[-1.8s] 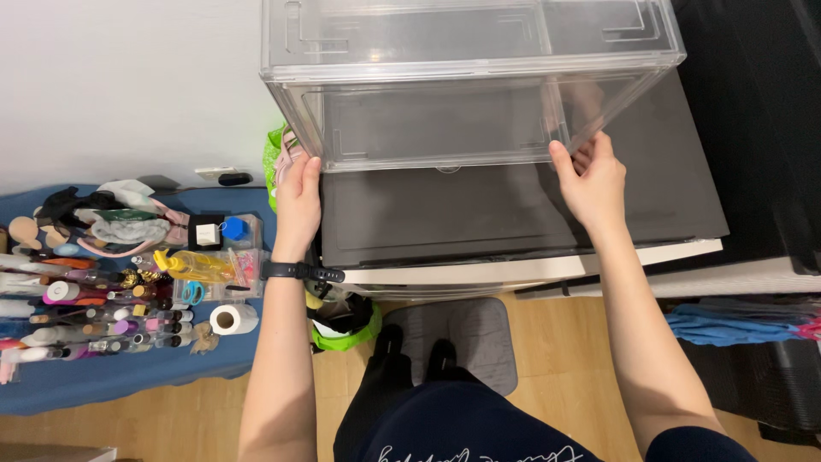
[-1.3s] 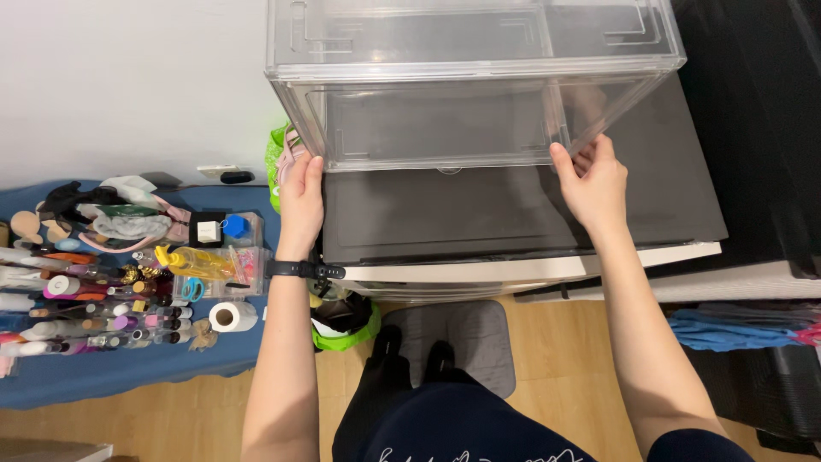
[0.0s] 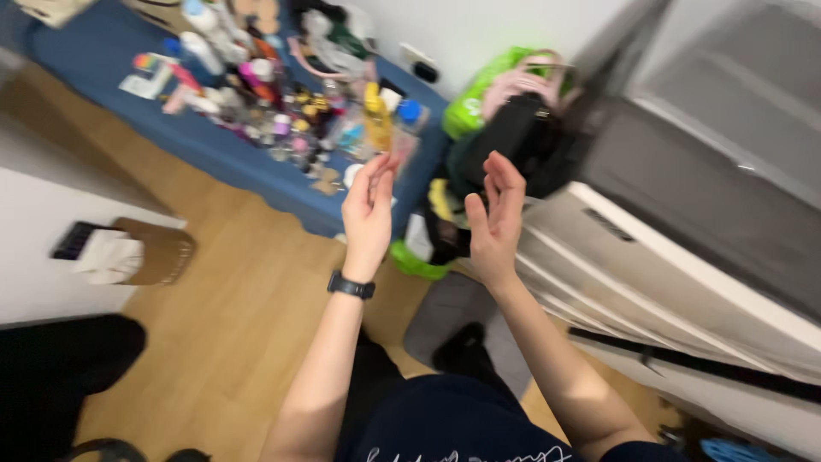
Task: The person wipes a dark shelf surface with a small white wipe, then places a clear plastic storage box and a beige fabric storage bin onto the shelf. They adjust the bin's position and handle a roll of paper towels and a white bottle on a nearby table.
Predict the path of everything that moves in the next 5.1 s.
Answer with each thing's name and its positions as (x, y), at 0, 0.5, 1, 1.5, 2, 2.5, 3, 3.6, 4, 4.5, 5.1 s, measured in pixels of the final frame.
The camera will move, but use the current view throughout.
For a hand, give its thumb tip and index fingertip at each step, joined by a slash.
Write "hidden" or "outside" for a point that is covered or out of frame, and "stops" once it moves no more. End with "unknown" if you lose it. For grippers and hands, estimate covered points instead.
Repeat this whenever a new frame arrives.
beige fabric storage bin: (160, 10) (160, 10) (160, 10) (160, 10) (160, 10) (160, 10) outside outside outside (272, 119) (349, 244)
beige base insert panel with white trim: hidden hidden hidden hidden outside outside outside outside outside (224, 78) (304, 215)
left hand: (386, 176)/(387, 157) (180, 194)/(180, 176) (183, 117)/(173, 105) (150, 40)/(139, 32) (136, 13)/(127, 9) outside/(145, 17) (150, 7)/(152, 6) outside outside (95, 18)/(138, 21) (272, 141)/(290, 154)
right hand: (470, 197)/(496, 160) (242, 197)/(251, 161) (85, 203)/(75, 169) (40, 58)/(42, 37) (85, 6)/outside (148, 19)/(156, 11) (148, 22)/(152, 12) outside (213, 9)/outside (320, 187)/(310, 167) (339, 308)/(343, 279)

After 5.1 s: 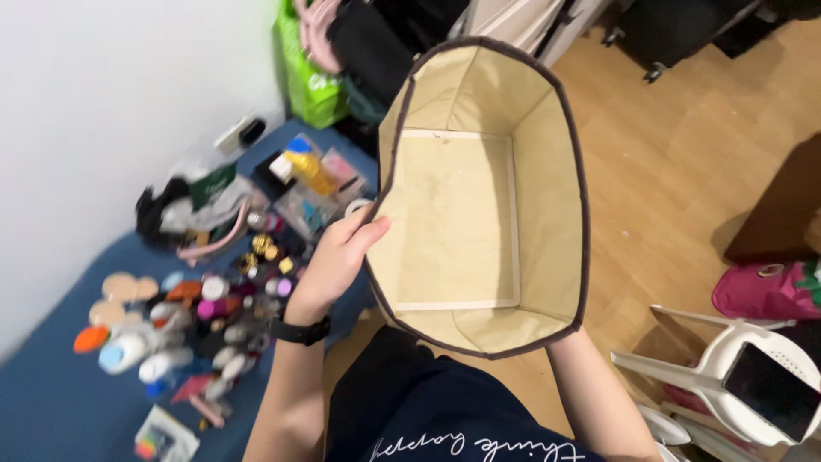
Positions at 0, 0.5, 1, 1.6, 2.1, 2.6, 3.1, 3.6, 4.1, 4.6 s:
beige fabric storage bin: (477, 199) (562, 145) (667, 39) outside outside outside outside outside outside outside
beige base insert panel with white trim: (455, 221) (558, 145) (673, 17) (673, 19) outside outside outside outside outside outside
left hand: (384, 224)/(394, 218) (494, 135)/(495, 123) (608, 25)/(604, 22) outside outside outside outside outside outside outside
right hand: (534, 224)/(500, 223) (608, 163)/(579, 162) (690, 51)/(692, 44) outside (724, 3)/(721, 7) outside outside outside outside outside

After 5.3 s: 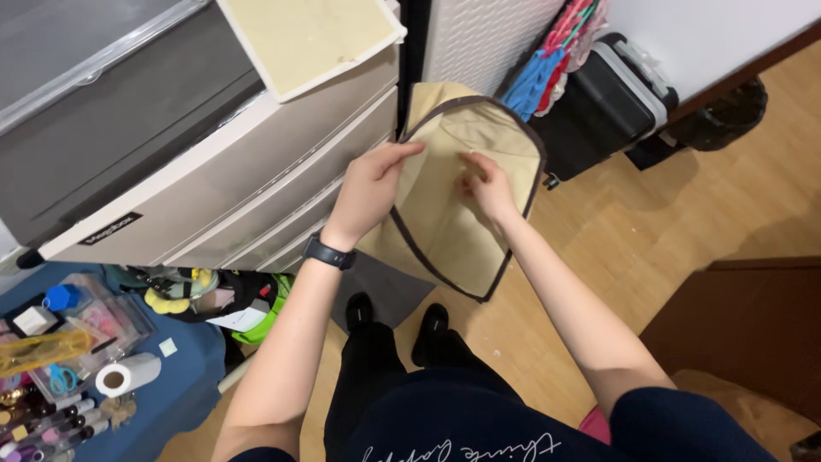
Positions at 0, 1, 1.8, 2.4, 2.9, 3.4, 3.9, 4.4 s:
beige fabric storage bin: (459, 193) (480, 156) (402, 199) (336, 209) (341, 198) (357, 188) (319, 162) (336, 40)
beige base insert panel with white trim: (312, 32) (312, 32) (312, 32) outside (546, 68) (382, 169) (365, 184) (211, 20)
left hand: (397, 161)/(418, 146) (419, 120)/(440, 107) (318, 178)/(337, 154) (252, 217)/(262, 193) (262, 195)/(274, 174) (265, 192)/(272, 166) (260, 186)/(273, 148) (175, 50)/(166, 3)
right hand: (465, 170)/(457, 149) (653, 175)/(680, 164) (485, 72)/(485, 17) outside (617, 67)/(619, 61) (494, 178)/(463, 162) (466, 201)/(435, 188) (409, 37)/(366, 29)

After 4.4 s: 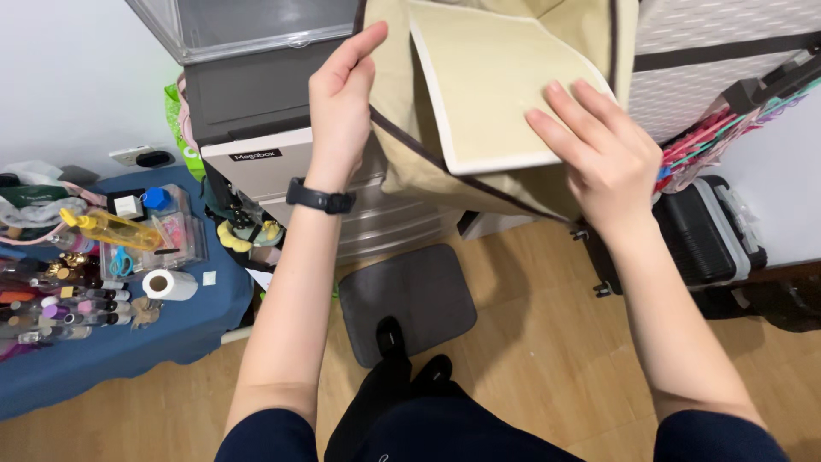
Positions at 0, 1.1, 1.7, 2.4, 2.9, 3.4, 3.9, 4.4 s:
beige fabric storage bin: (494, 103) (460, 95) (488, 77) (525, 54) (508, 82) (545, 66) (550, 20) outside
beige base insert panel with white trim: (503, 90) (447, 81) (477, 85) (493, 6) (477, 68) (527, 62) outside outside
left hand: (369, 59)/(382, 25) (349, 54)/(360, 34) (372, 52)/(385, 30) (445, 149)/(466, 157) (421, 114)/(465, 124) (441, 86)/(482, 93) (448, 47)/(486, 52) (444, 28)/(440, 42)
right hand: (562, 128)/(534, 109) (457, 144)/(453, 106) (597, 92)/(600, 78) outside (645, 31)/(632, 28) (646, 45)/(638, 42) (630, 89)/(613, 77) (568, 52)/(595, 14)

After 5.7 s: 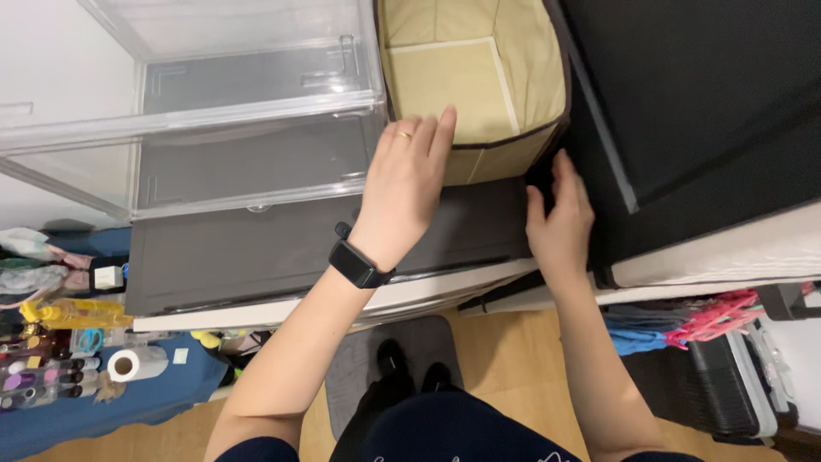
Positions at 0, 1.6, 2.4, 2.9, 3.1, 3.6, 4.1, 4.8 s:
beige fabric storage bin: (472, 83) (491, 67) (499, 54) (493, 60) (490, 59) (491, 56) (483, 58) (465, 50)
beige base insert panel with white trim: (449, 87) (467, 75) (477, 62) (473, 70) (469, 58) (466, 51) (458, 67) (470, 50)
left hand: (428, 158)/(452, 106) (460, 166)/(473, 150) (480, 123)/(494, 83) (487, 140)/(497, 122) (484, 110)/(489, 102) (490, 104)/(508, 57) (481, 190)/(490, 164) (476, 177)/(483, 136)
right hand: (536, 188)/(561, 149) (467, 155)/(459, 141) (477, 17)/outside outside outside outside unknown

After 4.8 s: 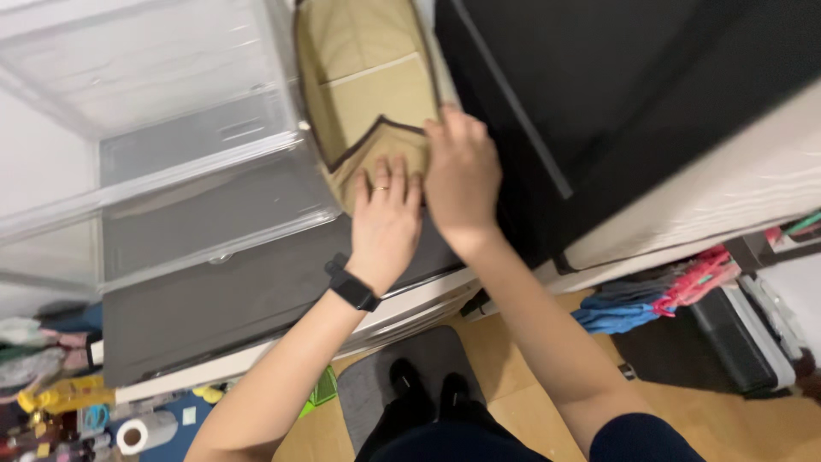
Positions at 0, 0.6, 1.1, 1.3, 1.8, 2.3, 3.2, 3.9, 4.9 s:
beige fabric storage bin: (369, 96) (368, 74) (385, 117) (392, 123) (391, 131) (403, 118) (397, 149) (364, 255) (390, 273)
beige base insert panel with white trim: (375, 95) (378, 73) (362, 131) (376, 133) (373, 153) (383, 138) (376, 164) (357, 282) (383, 305)
left hand: (414, 209)/(410, 169) (419, 201)/(415, 154) (388, 241)/(333, 217) (410, 250)/(362, 220) (413, 253)/(372, 217) (384, 210)/(380, 184) (366, 237)/(368, 222) (422, 383)/(376, 357) (340, 406)/(322, 385)
right hand: (435, 144)/(432, 123) (418, 126)/(438, 93) (377, 188)/(382, 175) (413, 175)/(421, 168) (435, 193)/(430, 167) (478, 166)/(483, 126) (488, 186)/(494, 169) (435, 375)/(409, 350) (521, 319)/(517, 289)

